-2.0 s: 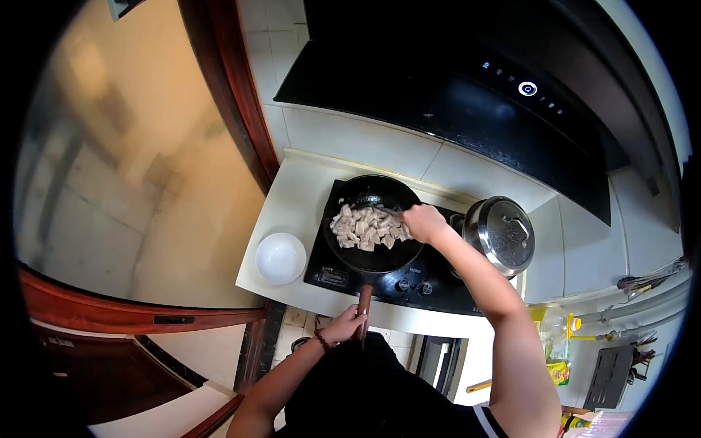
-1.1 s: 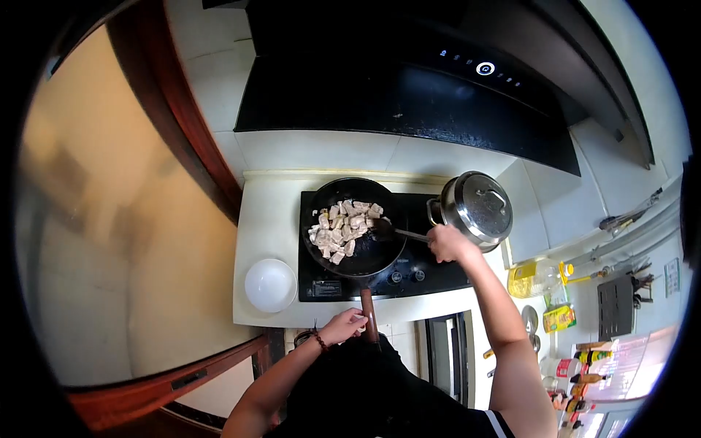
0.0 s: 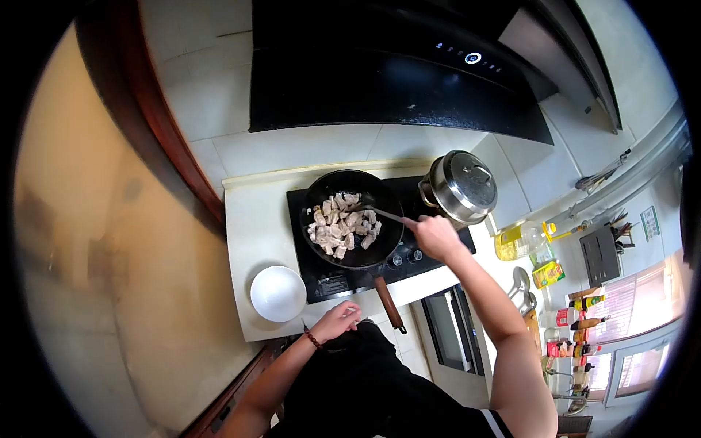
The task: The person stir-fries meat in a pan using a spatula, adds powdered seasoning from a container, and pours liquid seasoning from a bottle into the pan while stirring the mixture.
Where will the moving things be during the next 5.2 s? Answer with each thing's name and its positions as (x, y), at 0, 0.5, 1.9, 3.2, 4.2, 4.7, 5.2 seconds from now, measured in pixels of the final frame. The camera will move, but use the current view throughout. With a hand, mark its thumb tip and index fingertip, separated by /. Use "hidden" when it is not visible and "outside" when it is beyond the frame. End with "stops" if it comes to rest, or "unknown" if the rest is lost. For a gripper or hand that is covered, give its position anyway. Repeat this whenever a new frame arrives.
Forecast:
metal spatula: (390, 216) (402, 236) (392, 247) (524, 342) (522, 356) stops
left hand: (358, 310)/(359, 309) (352, 310)/(353, 308) (355, 313)/(357, 310) (504, 352)/(502, 352) (558, 361)/(555, 361) (573, 367)/(571, 366) (580, 371)/(586, 358)
right hand: (421, 230)/(406, 215) (433, 239)/(426, 235) (422, 252)/(418, 248) (523, 369)/(527, 364) (524, 376)/(526, 374) (583, 358)/(588, 358) (586, 362)/(588, 361)

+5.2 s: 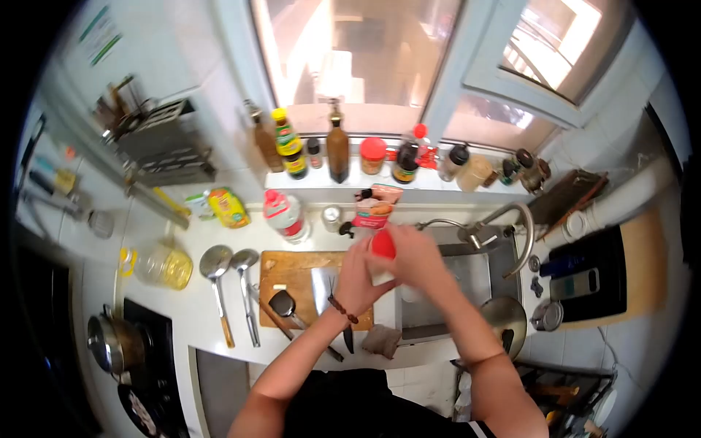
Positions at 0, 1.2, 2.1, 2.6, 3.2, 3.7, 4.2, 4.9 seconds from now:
small clear seasoning jar: (380, 261) outside (137, 434) (130, 424) (129, 433) (126, 427) (159, 422) (328, 353)
red jar lid: (382, 245) (132, 427) (127, 421) (126, 420) (123, 427) hidden (133, 436) (323, 362)
left hand: (390, 272)/(370, 240) outside (138, 437)/(128, 434) (132, 428)/(121, 423) (130, 434)/(121, 434) (129, 431)/(112, 418) (168, 430)/(141, 407) (353, 362)/(331, 318)
right hand: (371, 256)/(390, 228) (138, 430)/(125, 426) (133, 425)/(121, 416) (132, 424)/(119, 415) (131, 432)/(116, 421) unknown

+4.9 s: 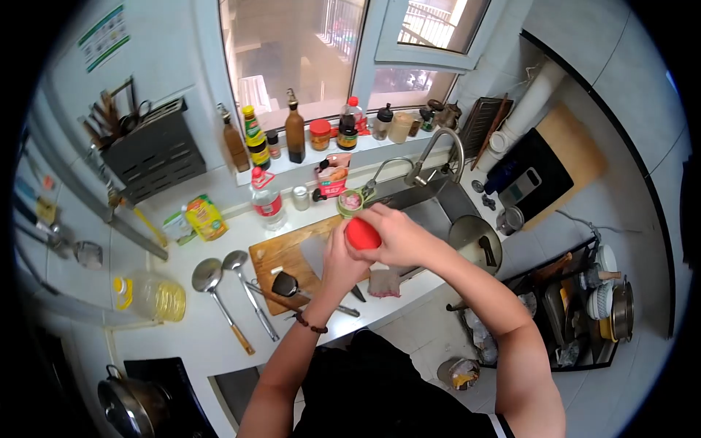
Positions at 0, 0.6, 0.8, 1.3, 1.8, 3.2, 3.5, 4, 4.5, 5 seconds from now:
metal spatula: (313, 298) (313, 298) (313, 298) (311, 293) (311, 295) outside outside outside outside outside
small clear seasoning jar: (359, 241) (374, 129) (366, 130) (365, 134) hidden hidden hidden hidden hidden hidden
red jar lid: (363, 233) (372, 122) (365, 123) (367, 125) hidden hidden hidden hidden hidden hidden
left hand: (379, 250)/(349, 216) (378, 150)/(367, 143) (370, 153)/(361, 150) (325, 321)/(326, 321) (293, 427)/(294, 424) outside stops
right hand: (359, 251)/(358, 211) (371, 128)/(377, 121) (364, 129)/(369, 120) (334, 298)/(336, 289) (340, 309)/(334, 304) outside outside outside outside outside

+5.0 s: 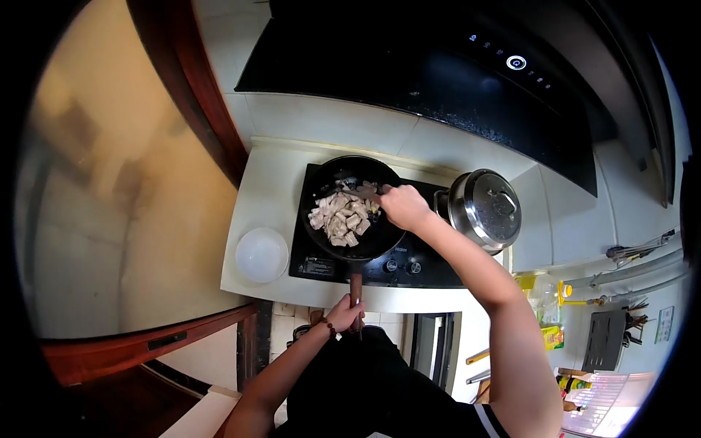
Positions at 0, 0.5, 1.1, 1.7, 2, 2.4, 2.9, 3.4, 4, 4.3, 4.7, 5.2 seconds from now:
metal spatula: (373, 196) (388, 228) (420, 192) (378, 190) (398, 214) (391, 234) (365, 193) (404, 230) (380, 212) (371, 166) (361, 174) (393, 226)
right hand: (391, 206)/(390, 205) (419, 236)/(414, 232) (445, 185)/(449, 189) (407, 189)/(400, 187) (438, 223)/(424, 215) (425, 243)/(412, 234) (386, 205)/(380, 197) (441, 241)/(429, 229) (414, 220)/(413, 220) (402, 170)/(401, 170) (381, 166)/(370, 168) (431, 233)/(423, 229)

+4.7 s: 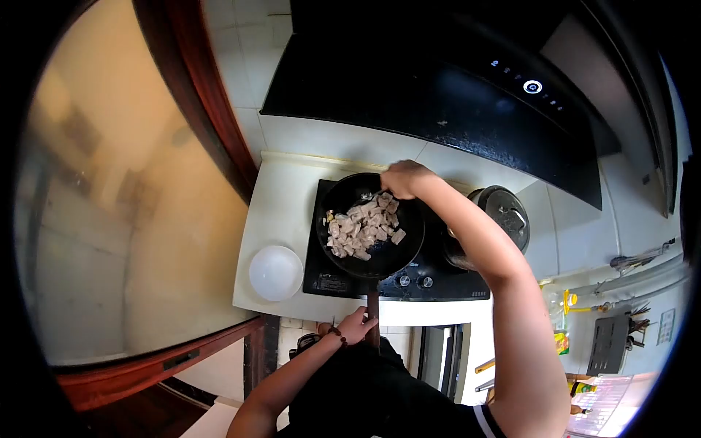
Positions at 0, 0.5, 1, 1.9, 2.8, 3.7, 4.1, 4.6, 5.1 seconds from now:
black frying pan with wooden handle: (370, 227) (370, 226) (371, 227) (369, 227) (379, 225) (375, 225) (384, 220) (383, 213) (380, 219)
metal spatula: (379, 194) (413, 247) (397, 240) (390, 215) (357, 276) (347, 284) (338, 269) (344, 259) (348, 272)
left hand: (376, 318)/(370, 312) (376, 317)/(370, 311) (377, 318)/(370, 313) (377, 313)/(375, 314) (356, 313)/(351, 306) (324, 320)/(318, 304) (322, 299)/(314, 285) (326, 287)/(323, 273) (335, 289)/(330, 277)
right hand: (400, 187)/(388, 188) (450, 253)/(442, 249) (430, 258)/(423, 247) (414, 218)/(411, 220) (386, 311)/(398, 297) (373, 321)/(378, 322) (380, 320)/(387, 323) (379, 308)/(387, 315) (376, 301)/(380, 304)

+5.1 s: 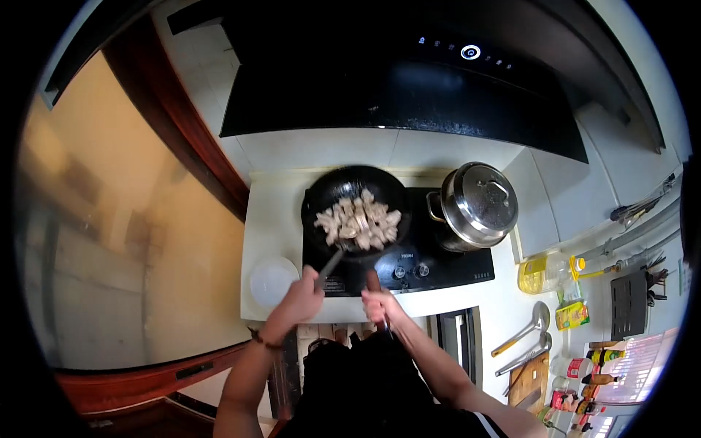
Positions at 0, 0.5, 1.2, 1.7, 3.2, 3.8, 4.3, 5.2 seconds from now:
metal spatula: (330, 266) (327, 277) (331, 259) (329, 279) (352, 275) (381, 230) (396, 243) (389, 222)
left hand: (319, 284)/(313, 273) (316, 300)/(309, 287) (321, 278)/(315, 268) (320, 307)/(311, 293) (362, 306)/(358, 307) (367, 307)/(365, 301) stops
right hand: (363, 292)/(368, 295) (372, 304)/(375, 305) (368, 284)/(374, 285) (377, 311)/(379, 309) (368, 304)/(376, 290) (412, 258)/(403, 239) (430, 260)/(415, 243) (423, 230)/(411, 221)

